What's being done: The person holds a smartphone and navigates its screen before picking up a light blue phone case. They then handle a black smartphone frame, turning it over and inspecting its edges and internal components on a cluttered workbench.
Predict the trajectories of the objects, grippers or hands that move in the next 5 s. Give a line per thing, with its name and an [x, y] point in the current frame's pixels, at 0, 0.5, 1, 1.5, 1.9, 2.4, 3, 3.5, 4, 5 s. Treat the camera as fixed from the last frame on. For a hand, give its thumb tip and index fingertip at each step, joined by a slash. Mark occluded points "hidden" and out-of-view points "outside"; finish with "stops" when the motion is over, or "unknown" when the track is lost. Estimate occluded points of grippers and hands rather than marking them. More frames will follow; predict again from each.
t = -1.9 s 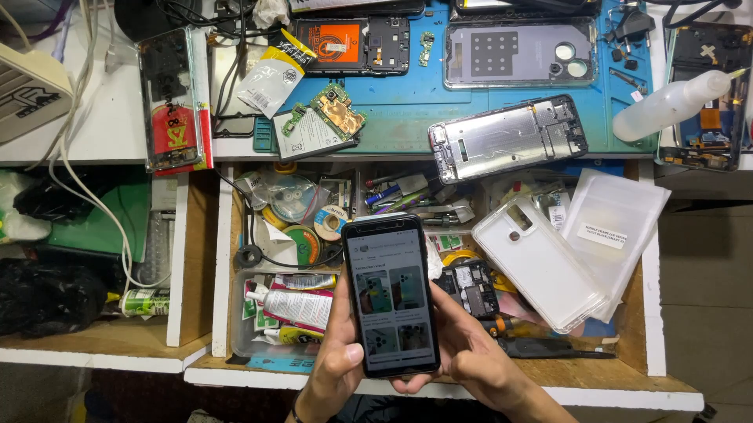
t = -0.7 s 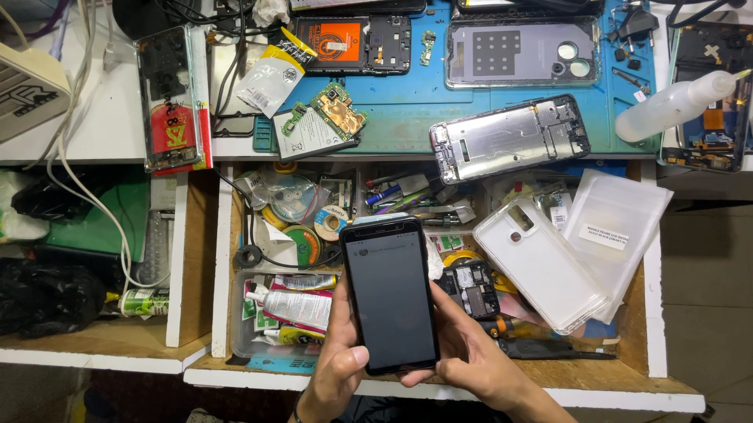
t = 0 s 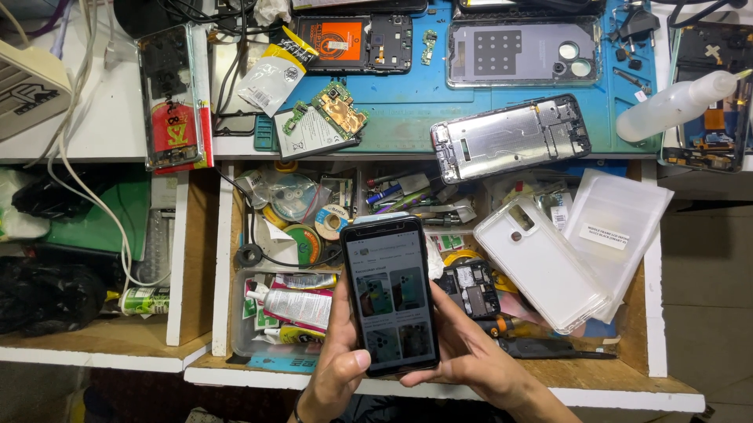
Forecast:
left hand: [365, 353]/[352, 266] [366, 352]/[355, 262] [362, 351]/[353, 263] [359, 351]/[348, 267] [365, 352]/[354, 263] [364, 353]/[350, 264] [370, 357]/[351, 264] [381, 363]/[369, 268] [384, 361]/[367, 263] [388, 357]/[372, 265]
right hand: [422, 377]/[404, 277] [444, 338]/[411, 277] [413, 367]/[410, 278] [444, 382]/[411, 274] [439, 379]/[409, 274] [430, 374]/[410, 273] [425, 375]/[410, 275] [434, 312]/[417, 264] [435, 302]/[419, 241] [434, 294]/[419, 233]

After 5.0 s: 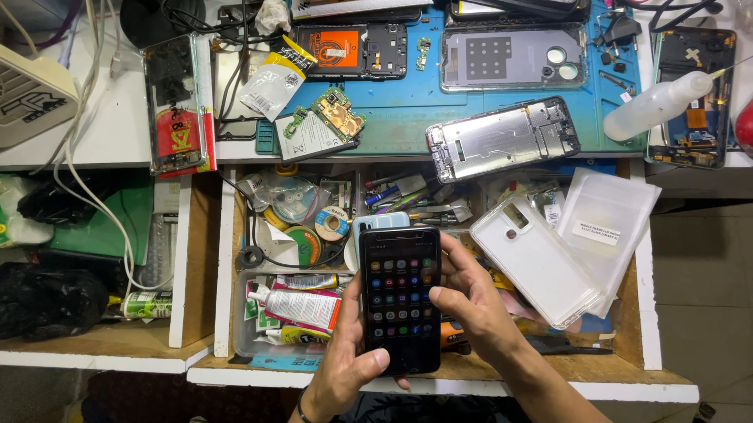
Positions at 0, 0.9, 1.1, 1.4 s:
right hand: [430, 290]/[416, 233] [442, 253]/[416, 218] [457, 256]/[415, 224] [421, 293]/[405, 244]

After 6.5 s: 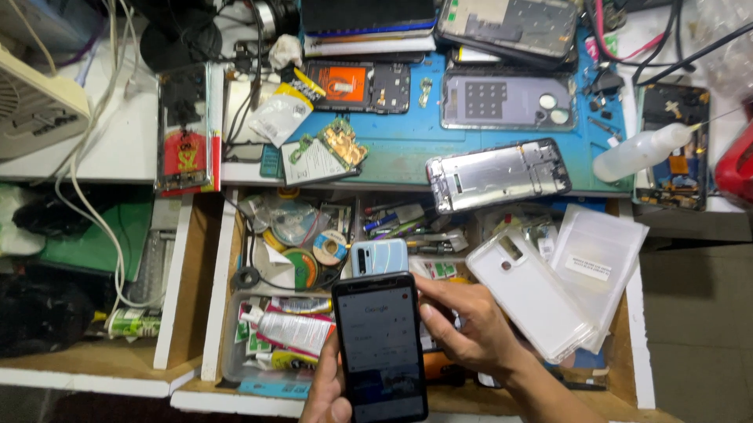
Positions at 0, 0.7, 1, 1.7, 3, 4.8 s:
black smartphone: [380, 348] [386, 351] [387, 349] [382, 354] [373, 365] [373, 383]
left hand: [345, 394]/[345, 325] [378, 403]/[353, 320] [377, 399]/[352, 320] outside/[343, 316] outside/[332, 325] outside/[332, 344]
right hand: [426, 310]/[406, 276] [418, 327]/[413, 290] [431, 319]/[415, 293] [449, 306]/[407, 275] [464, 323]/[413, 284] [472, 316]/[418, 305]

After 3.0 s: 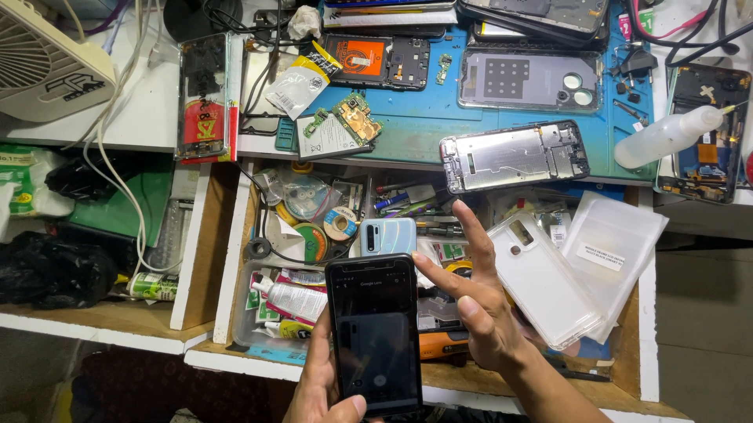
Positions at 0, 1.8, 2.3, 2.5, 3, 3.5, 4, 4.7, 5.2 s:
black smartphone: [374, 336] [374, 353] [374, 360] [374, 363] [373, 372] [338, 358] [336, 353] [382, 343] [407, 365]
light blue phone case: [388, 236] [388, 236] [388, 236] [388, 236] [388, 236] [388, 236] [371, 277] [369, 219] [379, 227]
left hand: [362, 396]/[337, 297] [371, 408]/[336, 315] unknown
right hand: [465, 297]/[417, 258] [474, 290]/[421, 279] [469, 293]/[418, 287] [469, 294]/[417, 290] [474, 307]/[423, 298] [404, 282]/[420, 254] [398, 276]/[405, 275] [420, 211]/[388, 208] [430, 206]/[392, 206]

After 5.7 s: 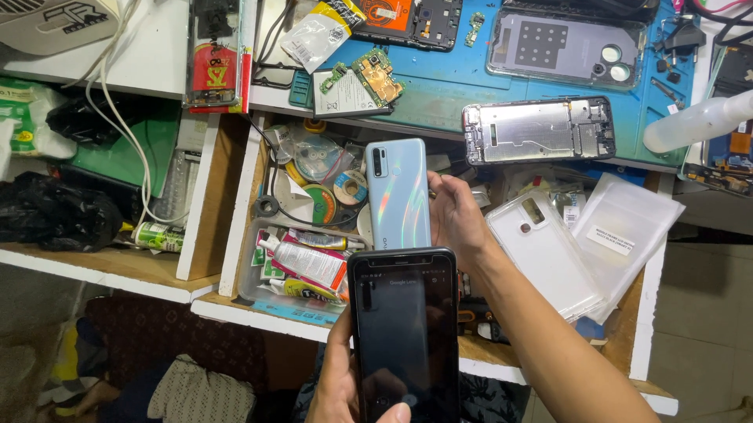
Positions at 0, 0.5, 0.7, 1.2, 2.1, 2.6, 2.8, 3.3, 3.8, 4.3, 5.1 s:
black smartphone: [404, 341] [396, 327] [393, 324] [391, 321] [391, 321] [390, 321] [392, 321] [386, 293] [434, 163] [412, 162] [426, 164]
light blue phone case: [398, 197] [397, 192] [398, 189] [397, 189] [397, 189] [398, 189] [398, 189] [399, 178] [424, 273] [423, 265] [423, 265]
left hand: [404, 396]/[357, 296] [400, 382]/[352, 282] [397, 378]/[353, 279] [396, 379]/[349, 277] [378, 391]/[349, 275] [374, 391]/[350, 278] [376, 391]/[354, 277] [364, 357]/[348, 260] [380, 167]/[443, 166] [365, 167]/[423, 164] [390, 187]/[416, 151]
right hand: [446, 175]/[403, 176] [447, 176]/[400, 178] [446, 177]/[399, 176] [445, 177]/[402, 176] [446, 177]/[404, 179] [444, 177]/[437, 197] [444, 177]/[431, 196] [419, 198]/[403, 174] [424, 220]/[414, 203] [467, 189]/[433, 165] [472, 182]/[435, 166]

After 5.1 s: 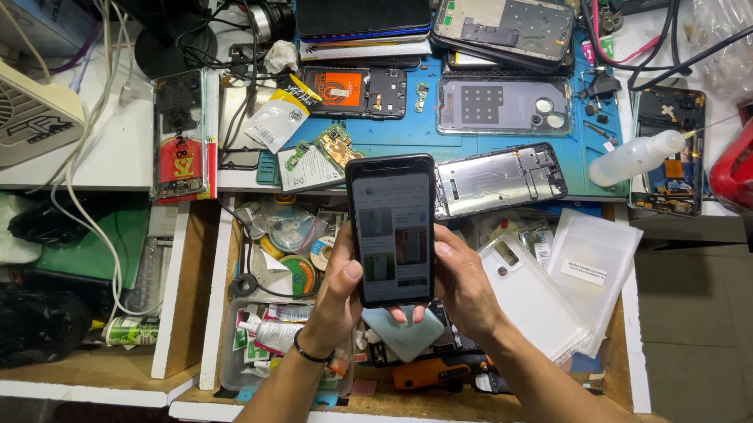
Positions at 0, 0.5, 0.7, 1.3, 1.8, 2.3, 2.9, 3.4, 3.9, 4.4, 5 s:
black smartphone: [392, 230] [394, 230] [395, 230] [396, 229] [396, 230] [396, 230] [395, 230] [395, 230] [396, 229] [395, 229] [377, 234]
left hand: [358, 262]/[381, 218] [347, 270]/[384, 223] [347, 270]/[382, 223] [349, 270]/[385, 224] [348, 270]/[383, 224] [346, 269]/[381, 222] [346, 271]/[382, 223] [345, 271]/[384, 223] [345, 269]/[378, 221] [344, 270]/[381, 224] [412, 295]/[333, 203]
right hand: [438, 241]/[402, 228] [441, 243]/[405, 236] [441, 243]/[404, 238] [442, 246]/[406, 242] [441, 246]/[405, 244] [441, 246]/[405, 244] [441, 245]/[405, 243] [441, 246]/[405, 244] [442, 246]/[406, 242] [441, 246]/[405, 242] [425, 266]/[382, 231]

